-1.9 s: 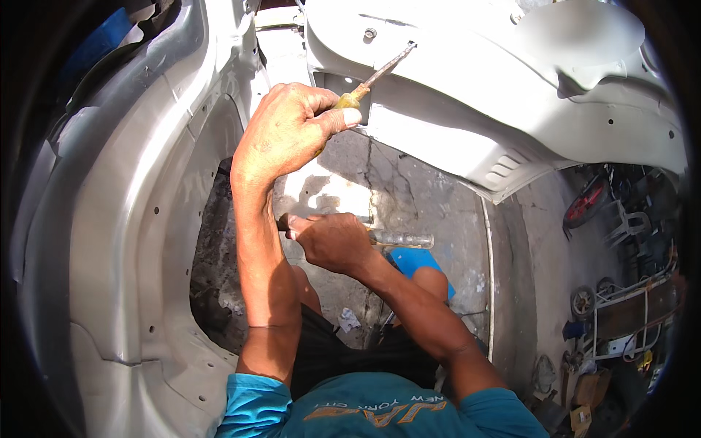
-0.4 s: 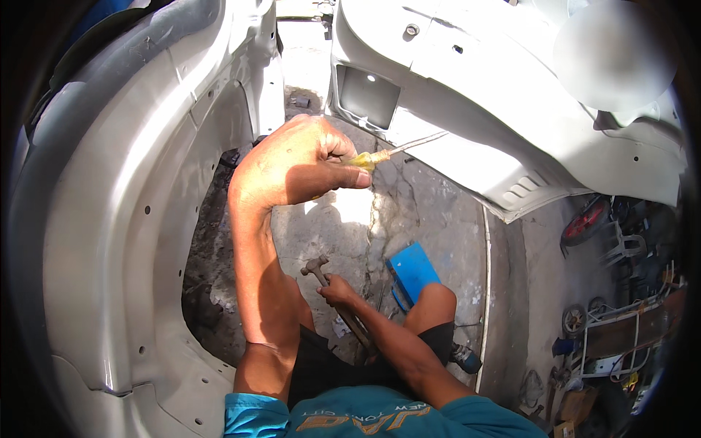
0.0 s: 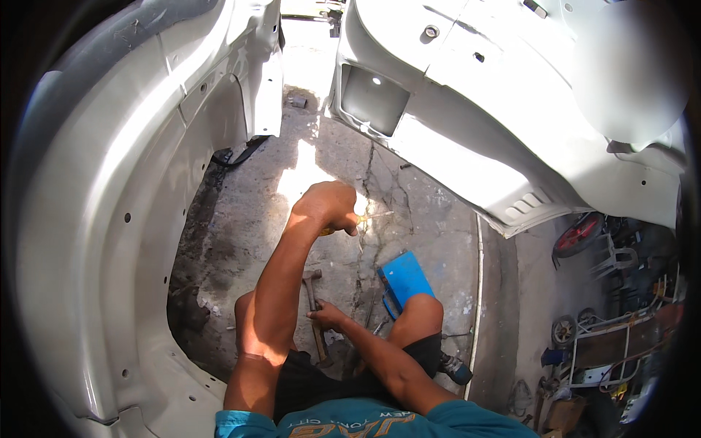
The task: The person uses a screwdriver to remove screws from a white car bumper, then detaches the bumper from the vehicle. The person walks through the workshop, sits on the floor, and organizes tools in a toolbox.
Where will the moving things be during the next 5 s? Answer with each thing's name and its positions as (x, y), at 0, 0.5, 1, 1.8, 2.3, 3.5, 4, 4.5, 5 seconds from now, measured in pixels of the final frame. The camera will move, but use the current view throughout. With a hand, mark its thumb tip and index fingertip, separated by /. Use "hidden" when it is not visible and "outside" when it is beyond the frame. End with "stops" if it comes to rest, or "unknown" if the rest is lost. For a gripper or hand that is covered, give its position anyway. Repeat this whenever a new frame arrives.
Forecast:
small metal bolt: hidden hidden hidden (448, 146) (443, 65) (451, 59) (448, 58) stops
left hand: (349, 233)/(337, 216) (325, 278)/(324, 270) (375, 240)/(384, 236) (451, 167)/(443, 139) (443, 77)/(433, 60) (445, 72)/(449, 55) (440, 73)/(447, 56) (436, 76)/(445, 58) (433, 79)/(447, 58)
right hand: (306, 313)/(310, 302) (350, 303)/(350, 289) (405, 325)/(406, 304) (416, 329)/(418, 315) (410, 324)/(412, 313) (405, 319)/(406, 310) stops

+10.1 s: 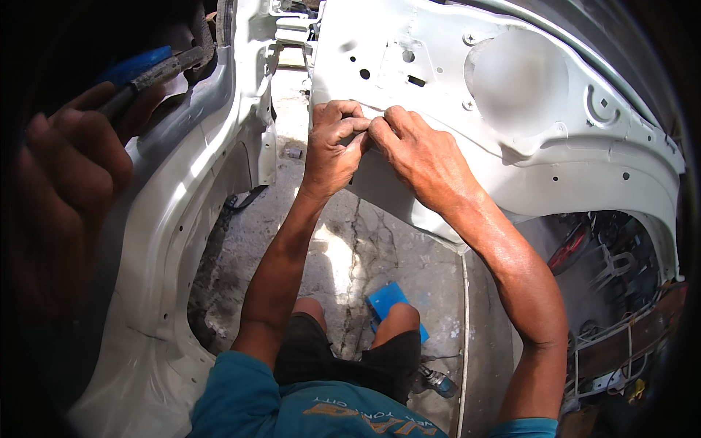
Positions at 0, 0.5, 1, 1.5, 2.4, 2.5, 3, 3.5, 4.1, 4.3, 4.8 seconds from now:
left hand: (367, 136)/(371, 126) (365, 136)/(352, 117) (362, 139)/(312, 85) (360, 138)/(313, 84) (365, 143)/(316, 92) (368, 144)/(317, 92) (370, 144)/(319, 91) (367, 144)/(315, 93) (362, 122)/(355, 116) stops
right hand: (391, 150)/(381, 127) (388, 151)/(392, 142) (386, 139)/(387, 127) (378, 148)/(388, 139) (381, 142)/(383, 124) (391, 141)/(391, 129) (392, 152)/(392, 135) (391, 150)/(390, 139) (392, 155)/(395, 147) (389, 152)/(394, 140) unknown

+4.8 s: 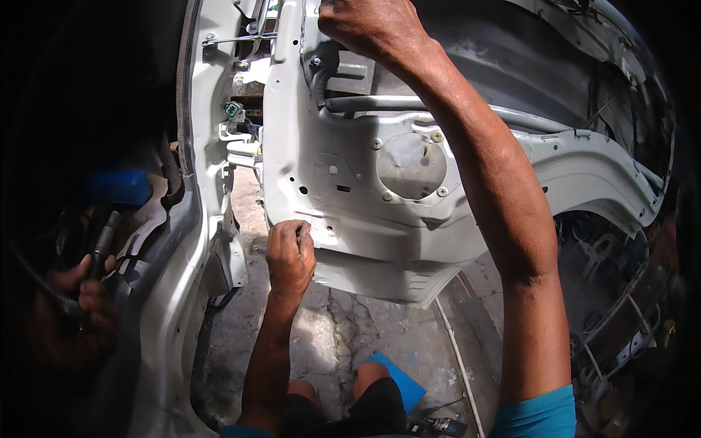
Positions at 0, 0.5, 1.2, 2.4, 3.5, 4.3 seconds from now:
right hand: (335, 4)/outside (414, 8)/(417, 2) (374, 239)/(360, 194) (598, 187)/(598, 172) (597, 200)/(594, 182) (585, 208)/(585, 192)

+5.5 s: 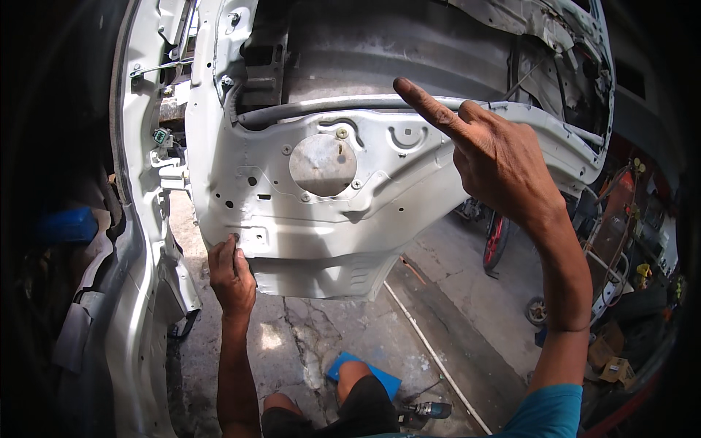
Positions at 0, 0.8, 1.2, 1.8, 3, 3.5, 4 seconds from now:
left hand: (237, 253)/(232, 237) (438, 413)/(453, 403) (443, 420)/(454, 408) (401, 355)/(386, 347) (286, 278)/(252, 238) (289, 282)/(253, 240) (295, 285)/(259, 249)
right hand: (465, 141)/(411, 83) (321, 341)/(320, 337) (331, 345)/(331, 342) (385, 371)/(382, 366) (575, 76)/(578, 44) (574, 75)/(571, 52) (586, 131)/(577, 105)

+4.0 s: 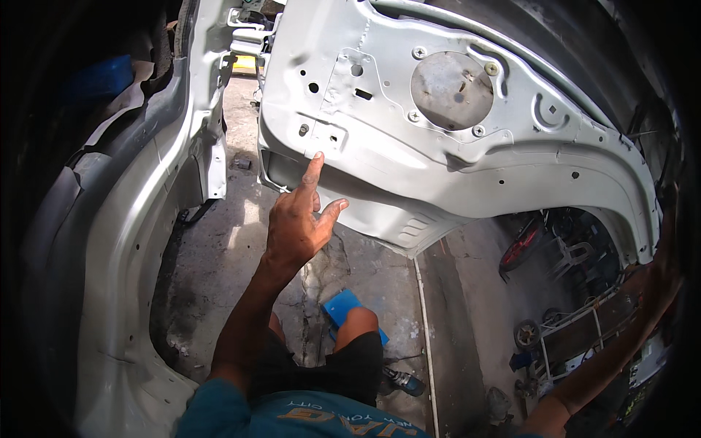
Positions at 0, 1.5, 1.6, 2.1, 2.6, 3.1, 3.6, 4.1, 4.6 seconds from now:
small metal bolt: hidden hidden hidden hidden (314, 154) (327, 140) (321, 140) (314, 139) (320, 138)
left hand: (341, 207)/(317, 153) (371, 330)/(374, 318) (370, 329)/(373, 319) (373, 299)/(377, 290) (304, 161)/(306, 148) (319, 149)/(321, 138) (312, 151)/(314, 139) (310, 147)/(309, 139) (315, 149)/(317, 134)
right hand: (668, 213)/(670, 187) (382, 319)/(382, 318) (383, 319)/(382, 319) (370, 337)/(366, 339) (354, 347)/(355, 346) (350, 344)/(351, 345) (346, 340)/(347, 341) stops

